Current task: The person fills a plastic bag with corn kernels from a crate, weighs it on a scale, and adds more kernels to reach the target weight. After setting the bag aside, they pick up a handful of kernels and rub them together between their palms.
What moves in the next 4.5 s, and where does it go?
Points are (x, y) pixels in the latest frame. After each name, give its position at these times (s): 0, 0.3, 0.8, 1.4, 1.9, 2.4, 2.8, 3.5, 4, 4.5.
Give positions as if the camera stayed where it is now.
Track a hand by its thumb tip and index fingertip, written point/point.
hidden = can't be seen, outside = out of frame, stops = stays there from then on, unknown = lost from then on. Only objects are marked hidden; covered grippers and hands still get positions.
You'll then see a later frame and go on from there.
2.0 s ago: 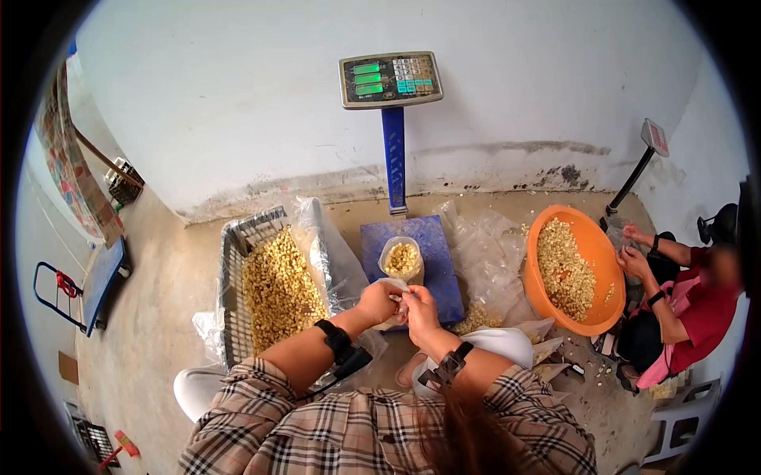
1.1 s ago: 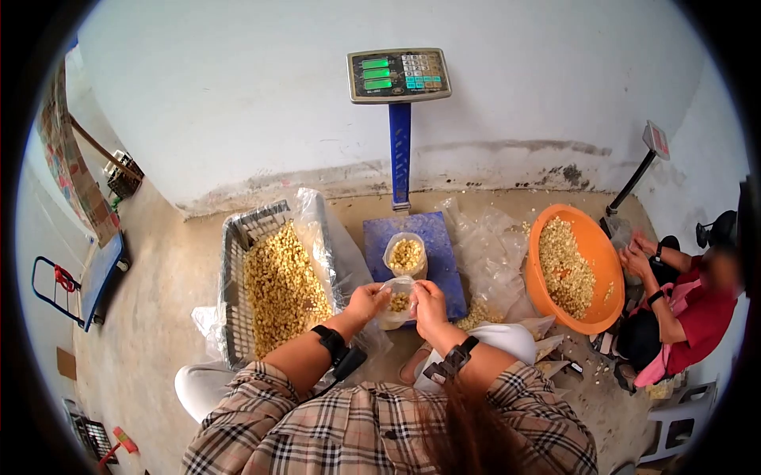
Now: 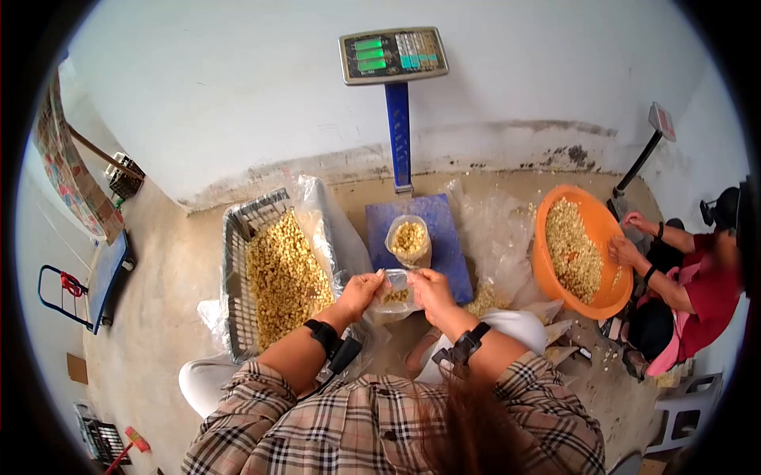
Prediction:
clear plastic bag with a few kernels: (394, 293) (400, 294) (404, 296) (410, 285) (410, 286) (402, 292) (412, 283) stops
left hand: (380, 272)/(387, 287) (365, 266)/(374, 284) (387, 252)/(387, 254) (402, 254)/(403, 250) (401, 248)/(401, 245) (407, 247)/(414, 241) (417, 254)/(422, 246) (411, 261)/(411, 257) (412, 257)/(413, 255) (412, 246)/(413, 239)
right hand: (411, 273)/(411, 283) (415, 271)/(414, 281) (415, 273)/(415, 284) (418, 268)/(419, 278) (418, 267)/(419, 276) (415, 274)/(415, 284) (418, 266)/(418, 277) (419, 267)/(418, 276) (423, 262)/(422, 271) (425, 263)/(424, 271)

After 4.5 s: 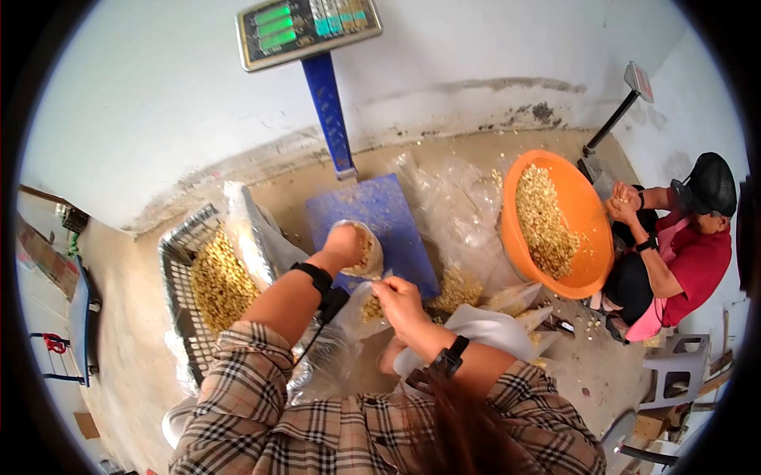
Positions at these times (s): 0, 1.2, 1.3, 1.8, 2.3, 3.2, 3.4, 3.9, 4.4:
clear plastic bag with a few kernels: (365, 310) (356, 312) (352, 318) (339, 328) (337, 332) (345, 324) (344, 327) (344, 329) (358, 323)
handful of corn kernels: hidden (313, 275) (316, 290) (329, 317) hidden hidden hidden hidden hidden
left hand: (360, 251)/(361, 243) (330, 291)/(326, 282) (336, 306)/(330, 296) (348, 329)/(345, 321) (348, 308)/(349, 306) (358, 309)/(354, 301) (362, 312)/(362, 306) (359, 328)/(360, 318) (350, 304)/(344, 290)
right hand: (375, 283)/(376, 292) (373, 286)/(370, 293) (370, 288)/(368, 297) (345, 308)/(345, 313) (345, 310)/(343, 311) (353, 308)/(352, 309) (354, 308)/(353, 308) (358, 305)/(355, 311) (369, 298)/(368, 305)

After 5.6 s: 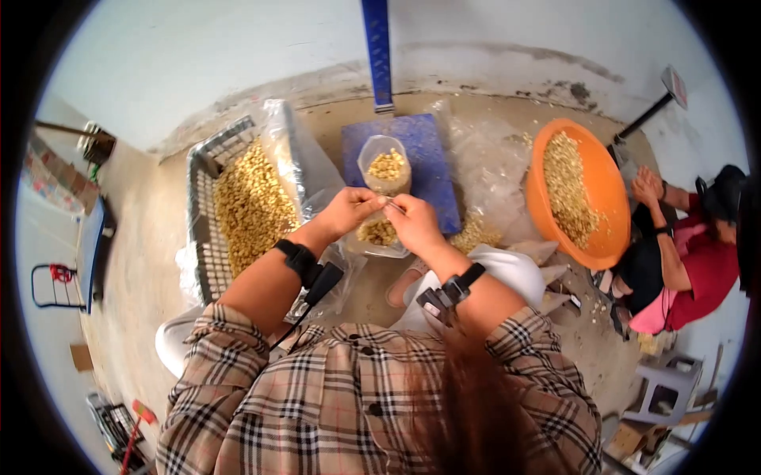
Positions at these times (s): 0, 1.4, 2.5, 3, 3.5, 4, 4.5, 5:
clear plastic bag with a few kernels: (378, 232) (385, 226) (393, 210) (395, 210) (392, 213) (388, 212) (381, 216) (377, 225)
handful of corn kernels: hidden hidden hidden hidden hidden (388, 161) (345, 176) (357, 223)
left hand: (385, 202)/(384, 210) (369, 200)/(370, 217) (390, 181)/(392, 174) (385, 183)/(388, 178) (386, 170)/(392, 168) (386, 173)/(390, 164) (360, 192)/(356, 180) (375, 218)/(365, 206)
right hand: (387, 207)/(392, 209) (404, 206)/(405, 214) (406, 194)/(403, 203) (407, 194)/(405, 201) (407, 194)/(405, 204) (405, 193)/(403, 201) (397, 197)/(395, 201) (388, 201)/(386, 208)

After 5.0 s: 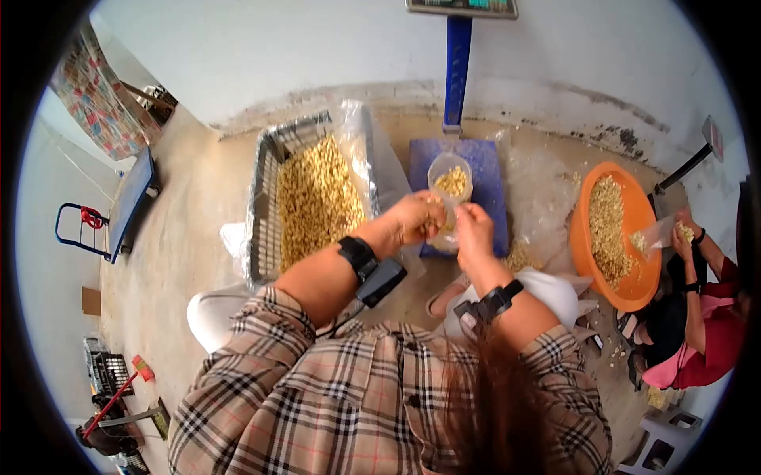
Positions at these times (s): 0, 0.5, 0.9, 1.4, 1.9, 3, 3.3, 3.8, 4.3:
clear plastic bag with a few kernels: (445, 228) (423, 230) (421, 228) (427, 230) (433, 233) (433, 232) (441, 221) (439, 225) (449, 225)
left hand: (447, 219)/(440, 207) (443, 222)/(443, 220) (440, 222)/(441, 217) (440, 222)/(444, 224) (443, 229)/(438, 226) (422, 223)/(414, 227) (427, 209)/(422, 210) (428, 204)/(427, 198) (426, 214)/(428, 207)
right hand: (458, 208)/(455, 214) (438, 219)/(437, 220) (438, 219)/(436, 220) (444, 217)/(439, 218) (446, 216)/(442, 218) (452, 211)/(450, 218) (466, 202)/(464, 205) (471, 204)/(472, 200) (473, 200)/(471, 199)

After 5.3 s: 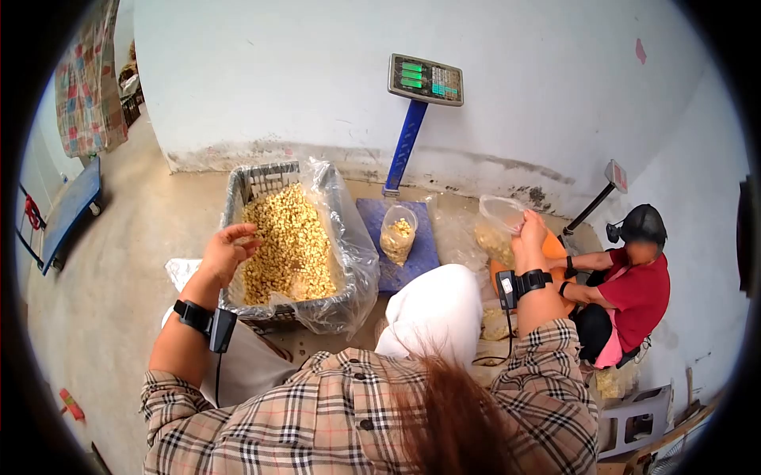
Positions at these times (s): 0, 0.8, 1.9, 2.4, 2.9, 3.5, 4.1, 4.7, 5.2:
clear plastic bag with a few kernels: (498, 232) (468, 294) (450, 273) (448, 209) (420, 213) stops
fuller clear plastic bag of kernels: (398, 234) (398, 234) (398, 234) (398, 234) (398, 234) (398, 234) (398, 234) (399, 226) (412, 191)
left hand: (247, 256)/(252, 229) (258, 245)/(258, 249) (258, 262)/(256, 268) (271, 264)/(269, 266) (276, 260)/(274, 258) (282, 261)/(281, 256) (283, 259)/(283, 253) (279, 258)/(280, 251) (278, 251)/(278, 243)
right hand: (524, 212)/(525, 208) (490, 277)/(489, 276) (473, 261)/(471, 259) (465, 200)/(465, 200) (441, 213)/(442, 216) (439, 208)/(439, 213) (441, 217)/(440, 225) (415, 223)/(418, 227) (439, 165)/(442, 171)

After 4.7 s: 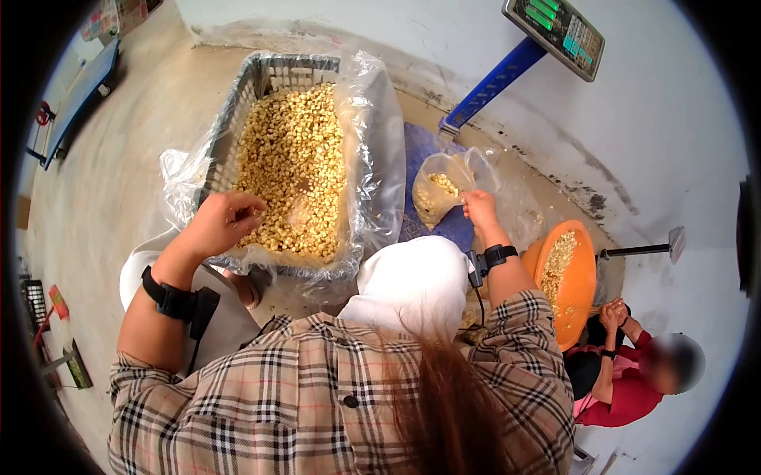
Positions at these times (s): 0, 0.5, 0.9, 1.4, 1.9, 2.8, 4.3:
fuller clear plastic bag of kernels: (440, 189) (482, 187) (355, 238) (311, 244) (322, 258) (343, 252) (329, 252)
left hand: (254, 223)/(259, 211) (243, 234)/(247, 219) (232, 219)/(239, 202) (249, 257)/(262, 224) (257, 243)/(281, 242) (291, 246)/(291, 242) (273, 230)/(278, 228)
right hand: (461, 192)/(463, 200) (536, 172)/(536, 184) (413, 198)/(413, 220) (345, 215)/(347, 228) (364, 237)/(369, 256) (400, 266)/(390, 259) (391, 261)/(389, 262)

